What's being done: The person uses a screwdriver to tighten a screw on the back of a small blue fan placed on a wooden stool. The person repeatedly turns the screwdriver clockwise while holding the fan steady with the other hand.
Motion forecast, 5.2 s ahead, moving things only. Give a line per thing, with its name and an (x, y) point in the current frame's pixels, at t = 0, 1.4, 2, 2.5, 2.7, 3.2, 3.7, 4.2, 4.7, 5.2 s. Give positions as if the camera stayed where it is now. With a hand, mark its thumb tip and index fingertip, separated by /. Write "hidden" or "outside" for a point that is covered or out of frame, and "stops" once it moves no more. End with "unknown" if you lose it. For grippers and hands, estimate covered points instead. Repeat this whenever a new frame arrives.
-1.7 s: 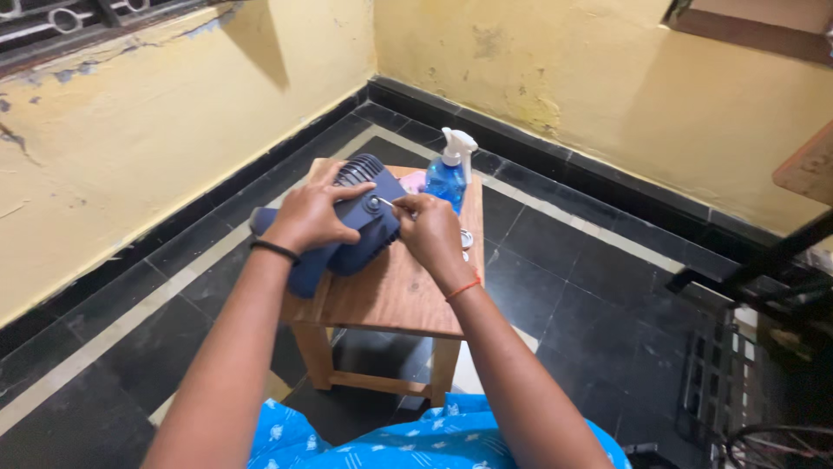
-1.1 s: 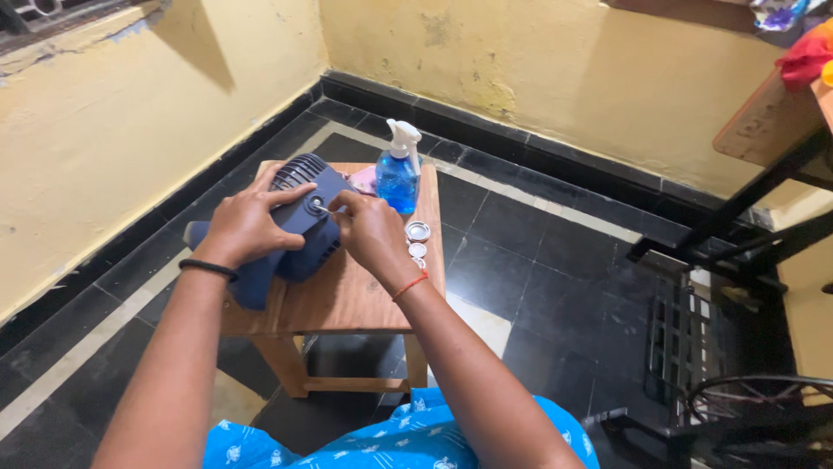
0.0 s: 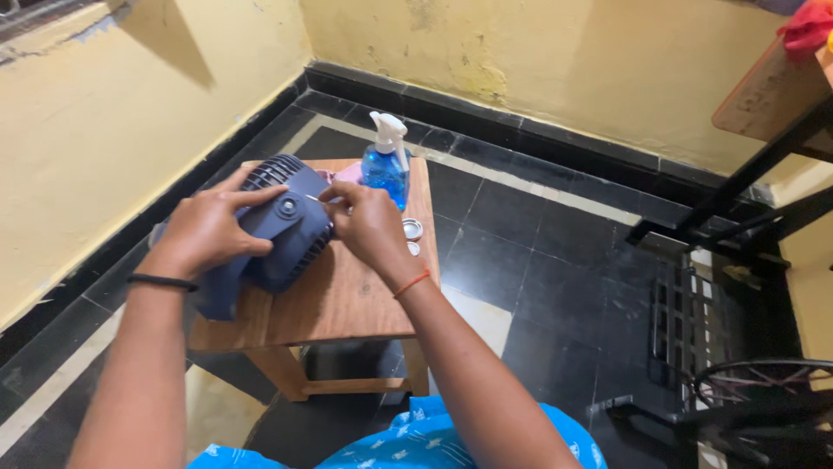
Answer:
clear-handled screwdriver: (324, 203) (384, 184) (371, 246) (361, 297) stops
small metal screw: (288, 206) (309, 218) (293, 206) (293, 206) (299, 207) (306, 210) stops
left hand: (265, 254)/(282, 191) (282, 257)/(311, 199) (269, 252)/(294, 193) (276, 249)/(299, 188) (280, 250)/(303, 190) (288, 251)/(313, 195) stops
right hand: (327, 205)/(324, 197) (337, 209)/(324, 218) (373, 240)/(371, 226) (344, 201)/(347, 201) (309, 200)/(318, 195) (308, 209)/(317, 206) (309, 212)/(315, 208) (306, 209)/(315, 207) (319, 209)/(312, 198) (310, 210)/(312, 203)

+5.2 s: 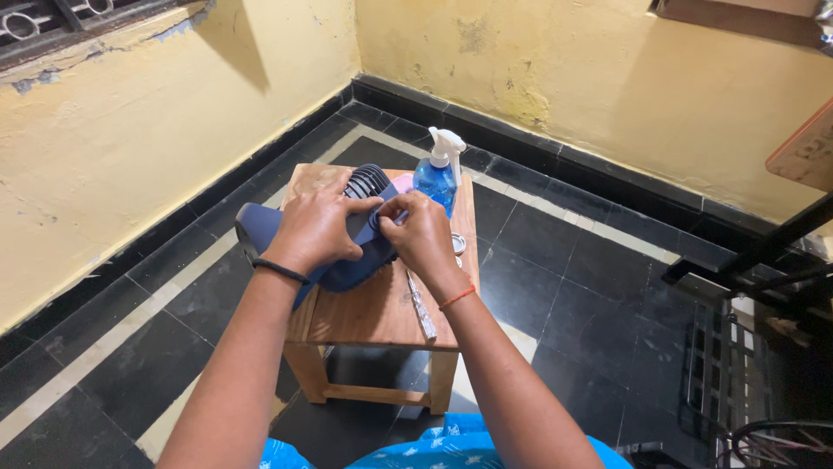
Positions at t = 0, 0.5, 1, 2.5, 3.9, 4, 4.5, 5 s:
small blue fan: (336, 234) (336, 234) (337, 233) (347, 231) (346, 228) (345, 229) (329, 225) (314, 225)
small metal screw: (381, 219) (382, 218) (382, 218) (475, 241) hidden hidden hidden hidden
left hand: (353, 256)/(382, 204) (353, 257)/(381, 204) (353, 257)/(381, 203) (356, 253)/(384, 197) (348, 252)/(377, 196) (347, 250)/(374, 194) (336, 234)/(355, 184) (338, 223)/(324, 181)
right hand: (382, 217)/(383, 211) (384, 217)/(387, 210) (384, 217)/(390, 217) (475, 240)/(480, 238) (418, 227)/(424, 185) (379, 260)/(382, 183) (350, 282)/(359, 179) (339, 279)/(337, 175)

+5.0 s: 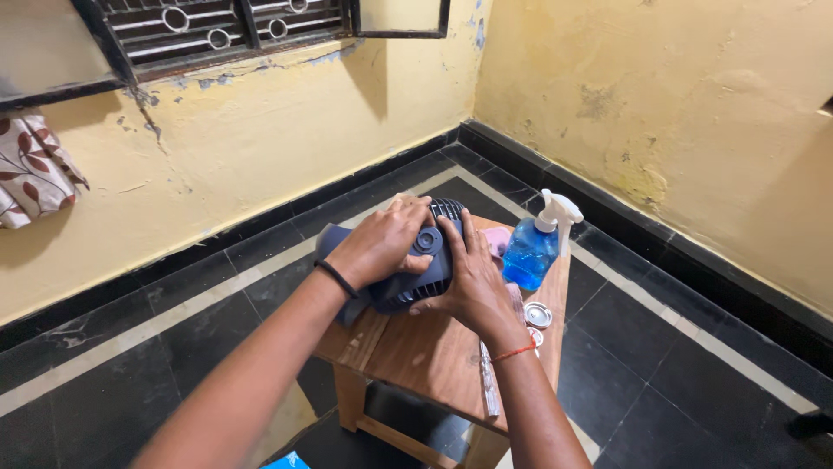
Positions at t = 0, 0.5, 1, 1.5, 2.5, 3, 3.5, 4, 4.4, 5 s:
clear-handled screwdriver: (488, 379) (488, 379) (488, 379) (488, 379) (488, 379) (488, 379) (488, 379) (488, 379) (495, 360) (464, 266)
left hand: (428, 262)/(425, 219) (423, 242)/(421, 205) (409, 258)/(407, 214) (405, 235)/(398, 228) (363, 200)/(369, 194) (400, 236)/(398, 213) (405, 252)/(412, 211) (438, 293)/(434, 222) (438, 270)/(431, 214) (440, 273)/(440, 230)
right hand: (415, 316)/(440, 216) (413, 307)/(450, 216) (412, 308)/(452, 217) (431, 284)/(468, 222) (410, 325)/(468, 247) (389, 342)/(441, 302) (422, 309)/(466, 282) (414, 308)/(451, 281) (487, 350)/(514, 362) (465, 278)/(458, 257)

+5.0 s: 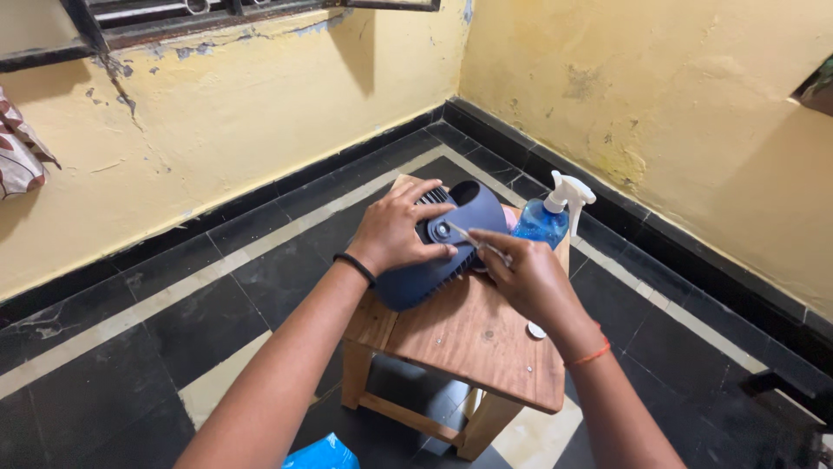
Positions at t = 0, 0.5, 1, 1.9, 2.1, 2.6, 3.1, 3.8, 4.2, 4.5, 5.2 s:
clear-handled screwdriver: (484, 246) (480, 250) (481, 253) (483, 237) (472, 235) (475, 239) (475, 256) (472, 234) (463, 236) (476, 259) (478, 253)
left hand: (455, 253)/(453, 211) (454, 259)/(455, 216) (456, 259)/(455, 215) (453, 269)/(456, 225) (450, 270)/(456, 227) stops
right hand: (484, 258)/(475, 238) (483, 256)/(473, 244) (484, 258)/(472, 242) (484, 246)/(469, 240) (500, 242)/(457, 227) (489, 256)/(475, 238) (482, 260)/(473, 250) (495, 248)/(466, 230) (492, 248)/(463, 225) (486, 265)/(473, 251) (484, 260)/(473, 248)

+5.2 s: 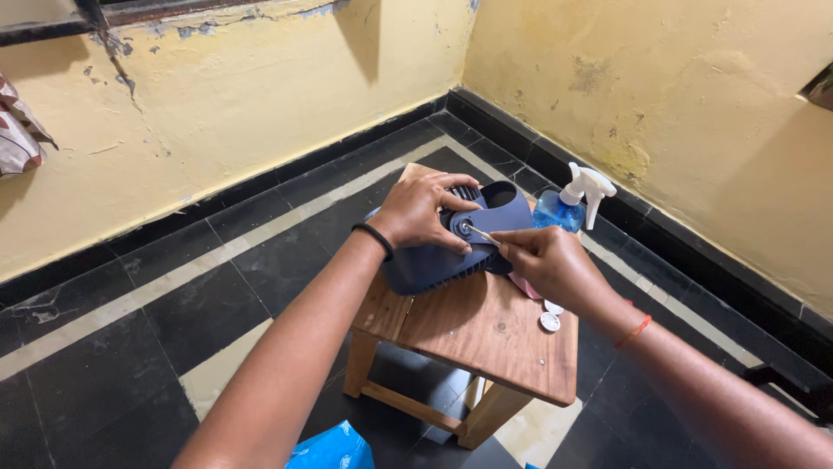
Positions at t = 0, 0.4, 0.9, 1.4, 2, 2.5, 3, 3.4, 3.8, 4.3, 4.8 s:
clear-handled screwdriver: (498, 242) (499, 237) (489, 223) (498, 243) (488, 231) (489, 233) (501, 244) (489, 231) (505, 241) (502, 244) (497, 239)
right hand: (506, 249)/(493, 238) (508, 242)/(494, 234) (526, 240)/(484, 215) (502, 244)/(489, 238) (516, 260)/(490, 230) (528, 255)/(495, 225) (506, 246)/(495, 235) (525, 252)/(489, 223) (518, 249)/(505, 222) (508, 255)/(493, 247) (517, 272)/(490, 226)

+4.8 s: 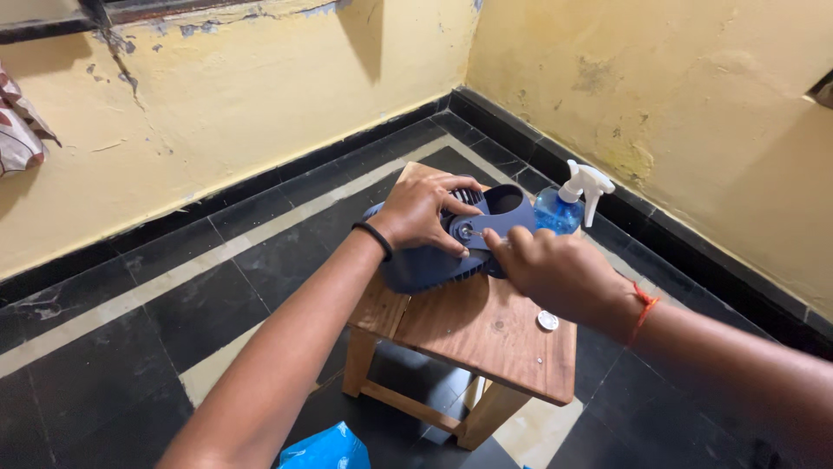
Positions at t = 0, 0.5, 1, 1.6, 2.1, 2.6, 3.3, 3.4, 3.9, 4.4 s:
right hand: (514, 274)/(487, 227) (505, 258)/(488, 247) (508, 259)/(491, 247) (509, 245)/(493, 235) (505, 270)/(491, 239) (508, 254)/(491, 244) (509, 258)/(493, 246) (510, 260)/(494, 247) (532, 250)/(488, 220) (510, 250)/(499, 239)

